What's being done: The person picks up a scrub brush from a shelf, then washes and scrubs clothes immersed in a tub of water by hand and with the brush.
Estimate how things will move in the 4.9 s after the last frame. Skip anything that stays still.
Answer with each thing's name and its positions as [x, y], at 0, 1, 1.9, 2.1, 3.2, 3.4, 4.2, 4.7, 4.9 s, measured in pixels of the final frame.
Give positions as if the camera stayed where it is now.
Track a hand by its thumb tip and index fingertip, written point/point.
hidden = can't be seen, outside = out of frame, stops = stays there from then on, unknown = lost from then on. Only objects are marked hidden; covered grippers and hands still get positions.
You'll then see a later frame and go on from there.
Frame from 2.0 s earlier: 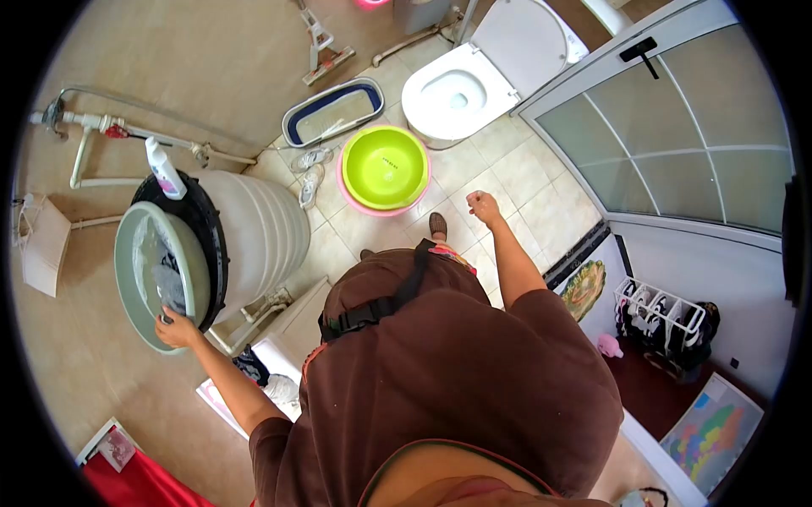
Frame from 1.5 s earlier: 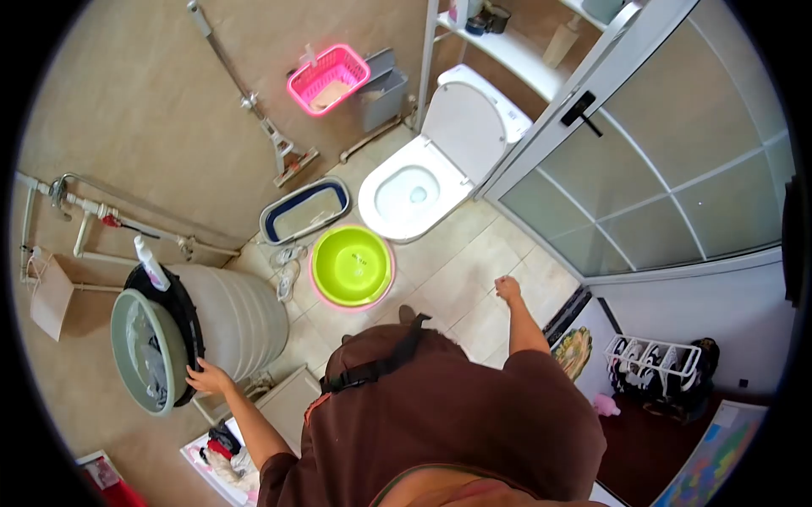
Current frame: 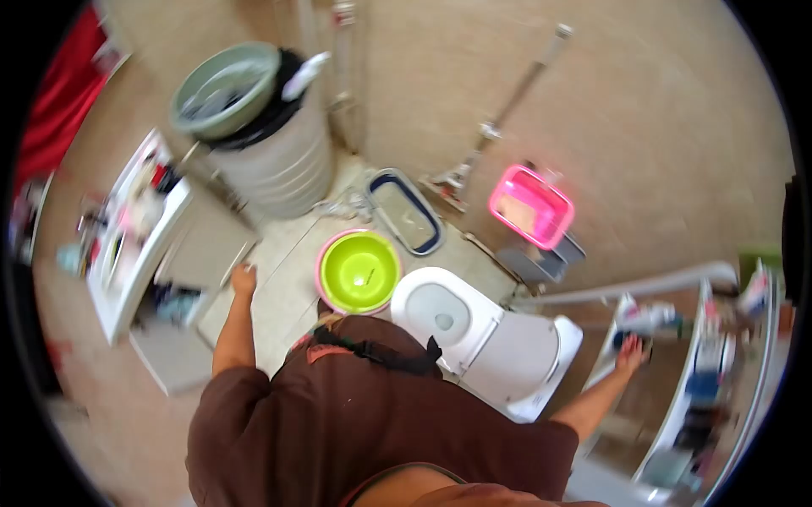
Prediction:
pale green scrub brush: hidden hidden [424, 262] [329, 205] hidden hidden [206, 85] [199, 88] [220, 80]
grey garment with blue stripes: [218, 101] [218, 101] [218, 101] [218, 101] [218, 114] [224, 114] [201, 106] stops
left hand: [254, 267]/[249, 266] [250, 305]/[246, 306] [205, 278]/[204, 275] [182, 275]/[183, 273] [210, 101]/[205, 96] [210, 99]/[208, 97] [205, 97]/[212, 91] stops
right hand: [647, 345]/[639, 336] [654, 346]/[651, 343] [425, 272]/[425, 269] [329, 226]/[331, 219] [251, 92]/[256, 89] [256, 95]/[261, 94] [208, 87]/[210, 85] [199, 92]/[204, 91] [219, 81]/[225, 81]

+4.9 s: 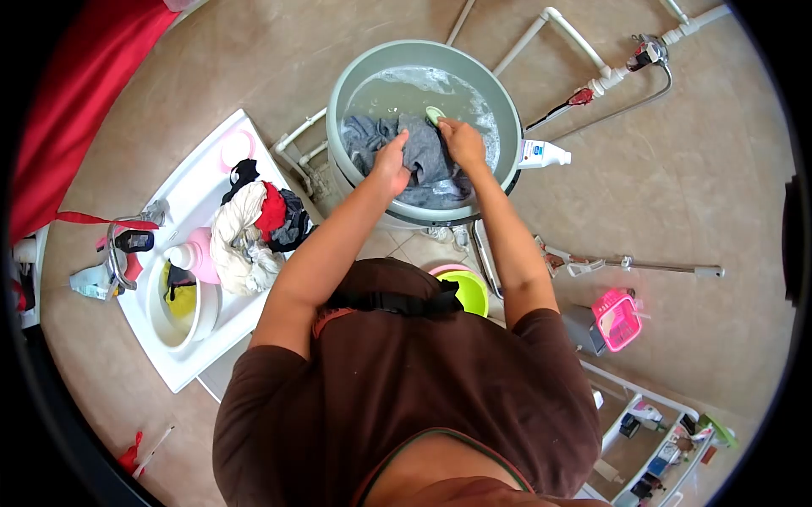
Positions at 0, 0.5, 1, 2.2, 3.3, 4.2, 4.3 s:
pale green scrub brush: [438, 119] [451, 118] [437, 145] [450, 134] [415, 141] [425, 111] [405, 135]
left hand: [406, 130]/[418, 130] [412, 143]/[413, 138] [393, 117]/[421, 125] [390, 110]/[431, 116] [371, 110]/[414, 107] [380, 119]/[424, 122] [364, 116]/[407, 116]
right hand: [441, 124]/[441, 122] [454, 126]/[457, 123] [448, 160]/[446, 141] [454, 156]/[456, 134] [426, 161]/[420, 141] [429, 123]/[428, 112] [416, 150]/[412, 135]

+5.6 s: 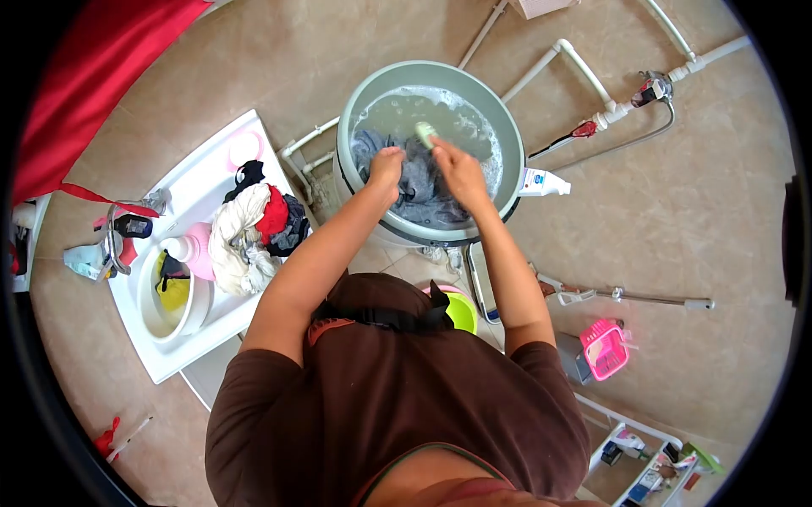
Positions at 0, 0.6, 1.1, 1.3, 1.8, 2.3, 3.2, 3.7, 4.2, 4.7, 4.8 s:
pale green scrub brush: [428, 137] [434, 143] [446, 137] [440, 137] [423, 137] [418, 134] [439, 120] [434, 126] [422, 134] [449, 125] [431, 124]
left hand: [402, 155]/[401, 149] [394, 155]/[389, 137] [391, 165]/[394, 133] [395, 167]/[388, 150] [400, 146]/[397, 134] [401, 161]/[391, 138] [389, 143]/[381, 131] [374, 133]/[377, 122] [382, 137]/[382, 128] [416, 185]/[427, 175] [417, 195]/[427, 186]
right hand: [438, 151]/[434, 142] [437, 154]/[439, 146] [449, 147]/[452, 145] [469, 155]/[475, 150] [430, 153]/[430, 142] [432, 145]/[428, 141] [445, 128]/[445, 125] [443, 135]/[441, 131] [433, 145]/[432, 142] [439, 135]/[457, 125] [418, 143]/[440, 123]

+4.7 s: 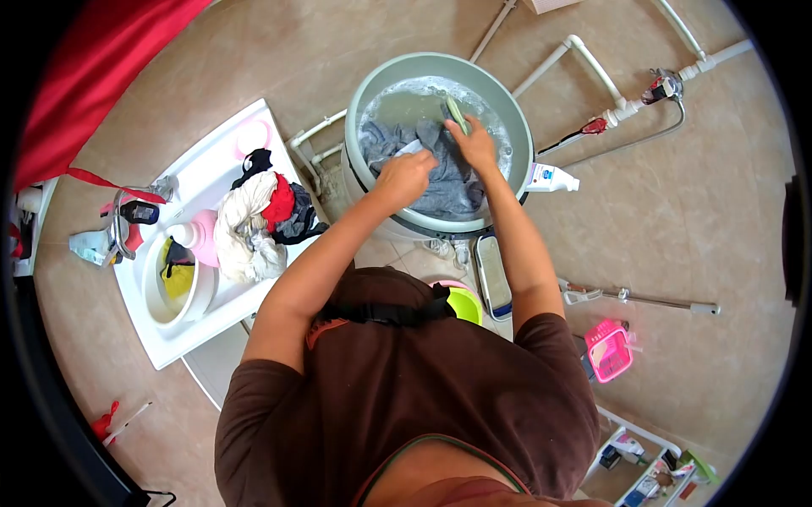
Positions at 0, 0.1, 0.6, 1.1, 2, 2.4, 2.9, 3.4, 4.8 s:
pale green scrub brush: [458, 117] [440, 115] [488, 97] [436, 156] [450, 129] [459, 122] [473, 122] [481, 118] [476, 109]
left hand: [423, 175]/[434, 165] [423, 185]/[434, 177] [401, 147]/[409, 125] [409, 167]/[421, 165] [412, 174]/[418, 170] [413, 176]/[419, 156] [413, 146]/[413, 139] [513, 160]/[504, 156] [434, 83]/[417, 93]
right hand: [447, 126]/[465, 117] [426, 133]/[449, 114] [470, 107]/[469, 95] [448, 171]/[440, 160] [462, 139]/[459, 132] [465, 134]/[464, 125] [472, 131]/[472, 131] [462, 125]/[453, 119] [465, 101]/[455, 105]

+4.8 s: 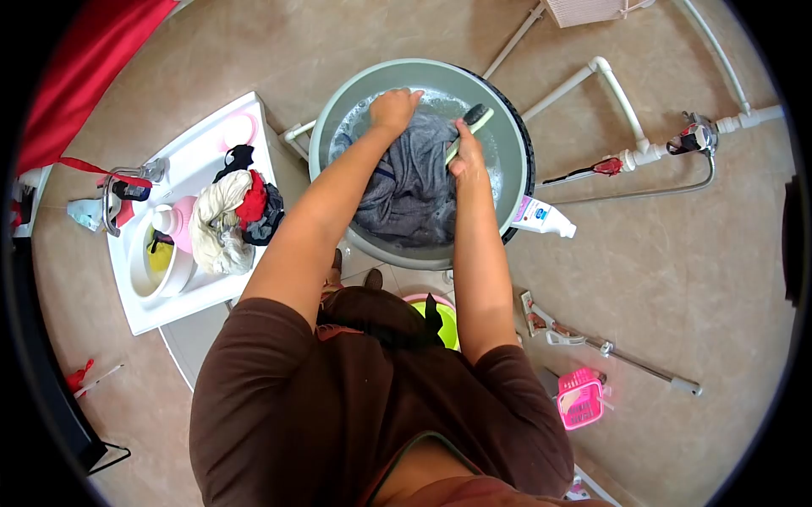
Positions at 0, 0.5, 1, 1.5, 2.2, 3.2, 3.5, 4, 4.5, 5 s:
pale green scrub brush: [469, 129] [471, 121] [475, 158] [465, 157] [526, 127] [480, 124] [438, 149] [503, 119] [505, 105] [458, 135]
grey garment with blue stripes: [409, 180] [400, 191] [405, 193] [375, 182] [407, 195] [403, 188] [394, 191] [399, 179] [405, 177] [403, 188]
left hand: [424, 95]/[406, 104] [479, 145]/[468, 139] [472, 145]/[470, 148] [479, 183]/[461, 191] [425, 147]/[407, 140] [358, 128]/[354, 120] [354, 147]/[358, 132] [338, 131]/[353, 121] [354, 146]/[362, 163] [376, 178]/[373, 176]
right hand: [458, 119]/[447, 122] [467, 129]/[449, 126] [460, 144]/[448, 140] [440, 155]/[430, 155] [498, 133]/[495, 127] [459, 141]/[464, 135] [414, 168]/[430, 167] [490, 137]/[500, 124] [484, 114]/[484, 110] [459, 143]/[456, 132]

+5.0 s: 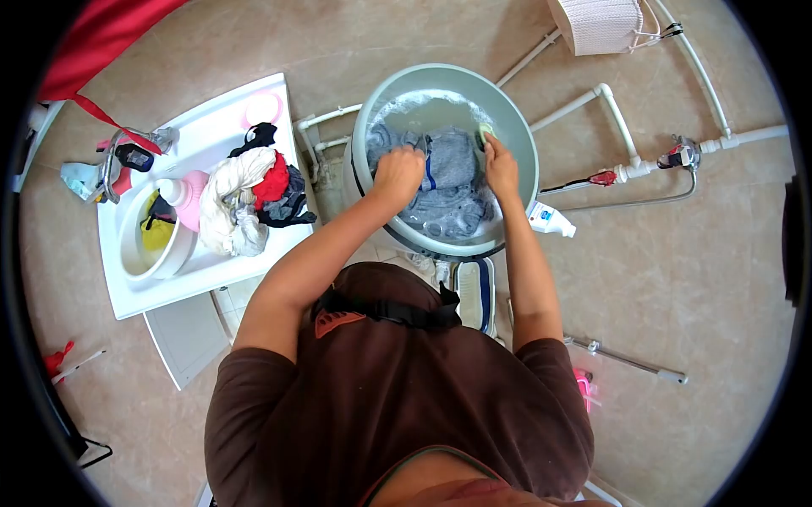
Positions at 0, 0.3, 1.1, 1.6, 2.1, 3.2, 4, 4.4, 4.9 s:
pale green scrub brush: [487, 137] [455, 142] [463, 137] [460, 135] [468, 134] [462, 136] [485, 135] [457, 144] [526, 140]
grey garment with blue stripes: [439, 177] [438, 186] [436, 182] [436, 182] [438, 181] [440, 182] [444, 177] [437, 185] [455, 184]
left hand: [415, 166]/[412, 164] [411, 180]/[411, 180] [406, 180]/[404, 182] [408, 179]/[404, 180] [413, 180]/[405, 179] [415, 183]/[404, 180] [423, 188]/[414, 183] [427, 196]/[427, 190] [439, 163]/[444, 153]
right hand: [488, 144]/[485, 135] [455, 152]/[455, 147] [470, 146]/[465, 141] [465, 144]/[464, 145] [470, 139]/[470, 137] [468, 140]/[468, 142] [471, 139]/[474, 158] [449, 162]/[454, 164] [520, 161]/[522, 162]

